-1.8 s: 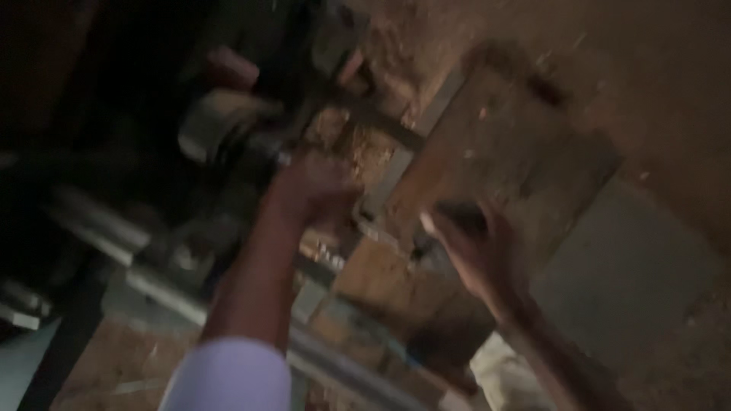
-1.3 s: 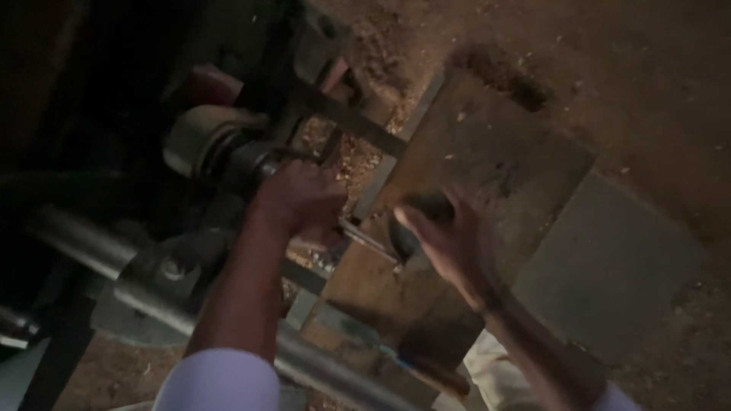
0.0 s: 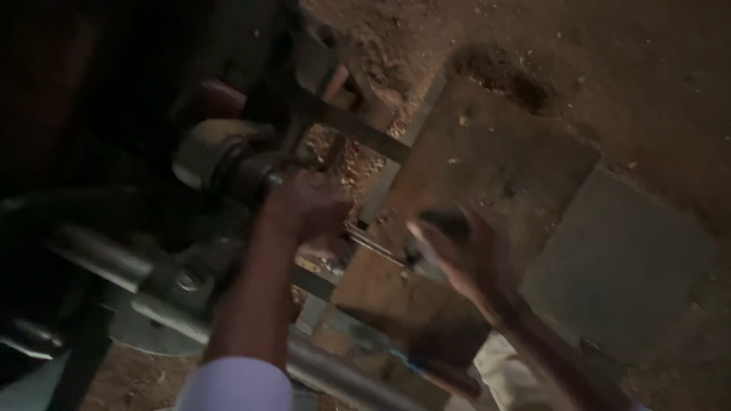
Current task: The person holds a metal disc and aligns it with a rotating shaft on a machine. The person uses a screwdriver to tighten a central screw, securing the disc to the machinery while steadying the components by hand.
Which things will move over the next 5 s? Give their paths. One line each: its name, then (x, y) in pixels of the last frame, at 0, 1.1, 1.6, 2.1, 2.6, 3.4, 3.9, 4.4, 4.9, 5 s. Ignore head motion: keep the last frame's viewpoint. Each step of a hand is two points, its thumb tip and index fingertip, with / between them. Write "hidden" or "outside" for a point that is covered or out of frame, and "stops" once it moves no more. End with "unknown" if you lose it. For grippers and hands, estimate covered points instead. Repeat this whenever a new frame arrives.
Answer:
round metal grinding disc: (439, 243) (427, 220) (436, 238) (414, 220) (434, 241) (423, 221) (438, 251) (409, 229) (431, 249) (417, 226)
left hand: (335, 245)/(327, 215) (336, 243)/(321, 210) (338, 213)/(329, 202) (331, 245)/(324, 215) (336, 224)/(333, 206) (334, 247)/(331, 215) (329, 232)/(321, 211) (329, 249)/(320, 227) (335, 235)/(328, 215) (329, 247)/(319, 220)
right hand: (412, 223)/(433, 210) (409, 213)/(427, 208) (410, 217)/(426, 207) (399, 213)/(424, 203) (408, 217)/(429, 207) (406, 214)/(428, 202) (409, 226)/(428, 214) (394, 210)/(413, 204) (405, 223)/(426, 211) (401, 216)/(422, 210)

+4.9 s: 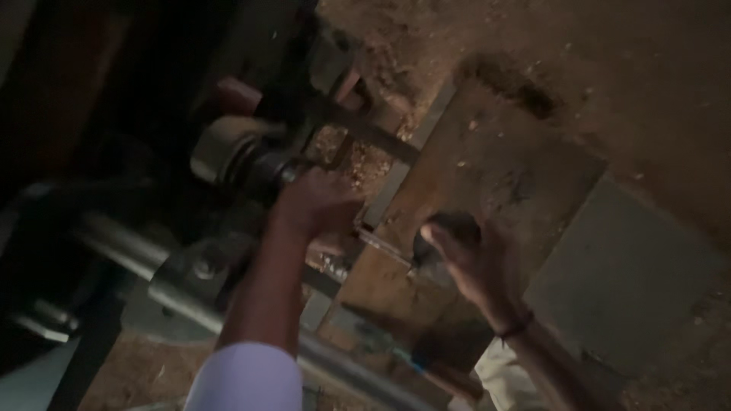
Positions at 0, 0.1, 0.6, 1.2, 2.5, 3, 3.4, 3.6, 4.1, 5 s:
round metal grinding disc: (447, 248) (433, 225) (445, 247) (451, 244) (444, 236) (442, 220) (430, 223) (447, 233) (442, 221) (486, 195)
left hand: (350, 231)/(343, 211) (343, 243)/(334, 216) (355, 232)/(359, 201) (347, 245)/(341, 210) (343, 233)/(332, 209) (351, 231)/(350, 204) (353, 219)/(346, 207) (343, 241)/(328, 216) (349, 235)/(339, 208) (356, 210)/(357, 201)
right hand: (423, 221)/(442, 211) (418, 214)/(438, 209) (421, 222)/(438, 213) (424, 217)/(446, 203) (428, 216)/(446, 202) (429, 213)/(441, 207) (421, 208)/(440, 210) (425, 219)/(445, 209) (426, 206)/(446, 198) (468, 178)/(487, 167)

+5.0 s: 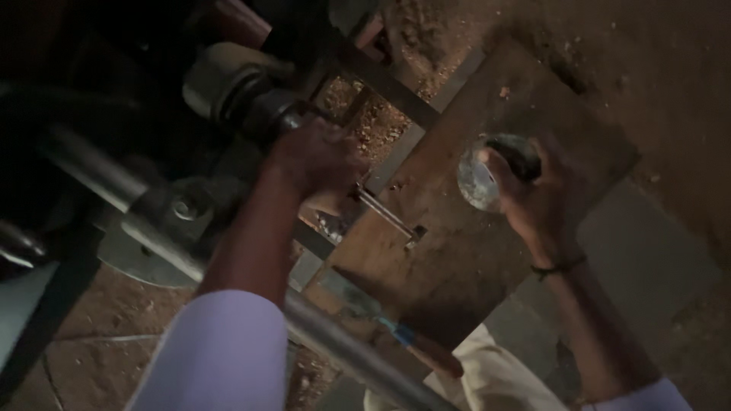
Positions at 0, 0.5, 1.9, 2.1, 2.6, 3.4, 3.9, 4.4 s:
round metal grinding disc: (498, 172) (492, 169) (492, 169) (492, 169) (490, 177) (487, 176) (495, 173) (505, 219)
left hand: (355, 175)/(357, 166) (350, 205)/(331, 184) (352, 201)/(331, 185) (346, 200)/(331, 180) (350, 204)/(340, 185) (348, 208)/(340, 189) (347, 207)/(342, 187) (351, 207)/(347, 186)
right hand: (482, 151)/(504, 142) (455, 225)/(471, 211) (462, 207)/(485, 187) (455, 207)/(512, 139) (470, 179)/(501, 147) (480, 167)/(436, 158) (482, 166)/(450, 174) (501, 184)/(482, 183)

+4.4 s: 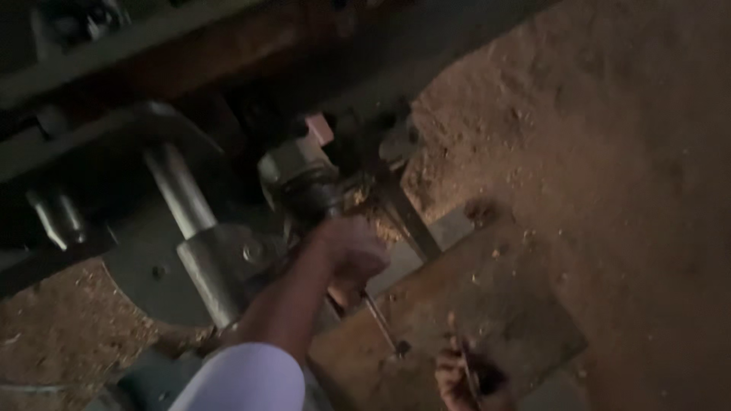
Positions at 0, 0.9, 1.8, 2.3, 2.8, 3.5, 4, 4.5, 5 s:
round metal grinding disc: (468, 365) (455, 363) (500, 317) (456, 343) (432, 324) (445, 350) (422, 308) (442, 355) (427, 328)
left hand: (344, 286)/(349, 266) (349, 312)/(355, 294) (349, 294)/(350, 278) (350, 290)/(350, 272) (348, 291)/(350, 270) (350, 284)/(354, 259) (346, 293)/(355, 261) (344, 288)/(346, 270) (328, 289)/(335, 260)
right hand: (476, 331)/(460, 322) (474, 308)/(461, 305) (505, 301)/(467, 279) (443, 327)/(459, 310) (420, 312)/(442, 303) (435, 327)/(453, 306) (418, 303)/(435, 284) (437, 326)/(456, 307) (422, 320)/(439, 304)

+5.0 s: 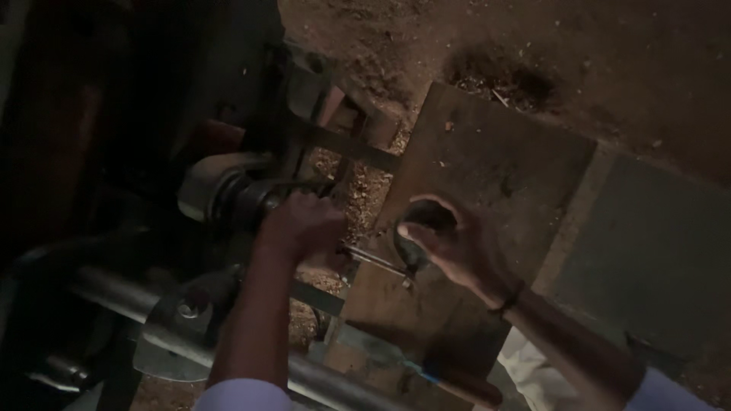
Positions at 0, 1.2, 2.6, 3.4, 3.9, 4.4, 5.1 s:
round metal grinding disc: (425, 234) (416, 225) (424, 227) (439, 237) (429, 233) (479, 181) (472, 154)
left hand: (333, 266)/(321, 239) (341, 248)/(327, 223) (343, 252)/(332, 231) (359, 262)/(354, 215) (337, 249)/(327, 237) (332, 262)/(326, 237) (351, 260)/(349, 247)
right hand: (412, 233)/(422, 205) (400, 224)/(403, 204) (410, 222)/(420, 195) (412, 216)/(419, 191) (413, 225)/(424, 196) (459, 160)/(473, 150) (464, 145)/(473, 120)

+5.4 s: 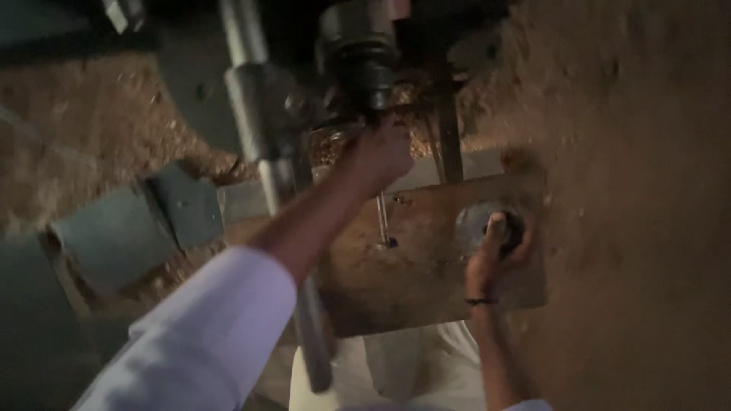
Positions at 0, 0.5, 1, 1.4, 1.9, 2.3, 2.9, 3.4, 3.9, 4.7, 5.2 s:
round metal grinding disc: (489, 233) (460, 238) (415, 244) (423, 244) (418, 248) (453, 210) (448, 223) (455, 225) (444, 206) (449, 238) (485, 241)
left hand: (375, 166)/(381, 162) (384, 167)/(352, 118) (402, 108)/(355, 83) (412, 86)/(375, 74) (410, 82)/(366, 65) (441, 88)/(378, 82) (421, 75)/(361, 66) (430, 81)/(381, 63) (420, 87)/(384, 67) (357, 101)/(367, 85) (346, 81)/(369, 67)
right hand: (496, 214)/(514, 215) (453, 224)/(453, 216) (394, 225)/(400, 215) (400, 219)/(407, 212) (401, 219)/(406, 211) (452, 202)/(481, 189) (455, 194)/(464, 189) (467, 203)/(476, 201) (452, 202)/(456, 206) (465, 212)/(469, 210) (488, 231)/(507, 232)

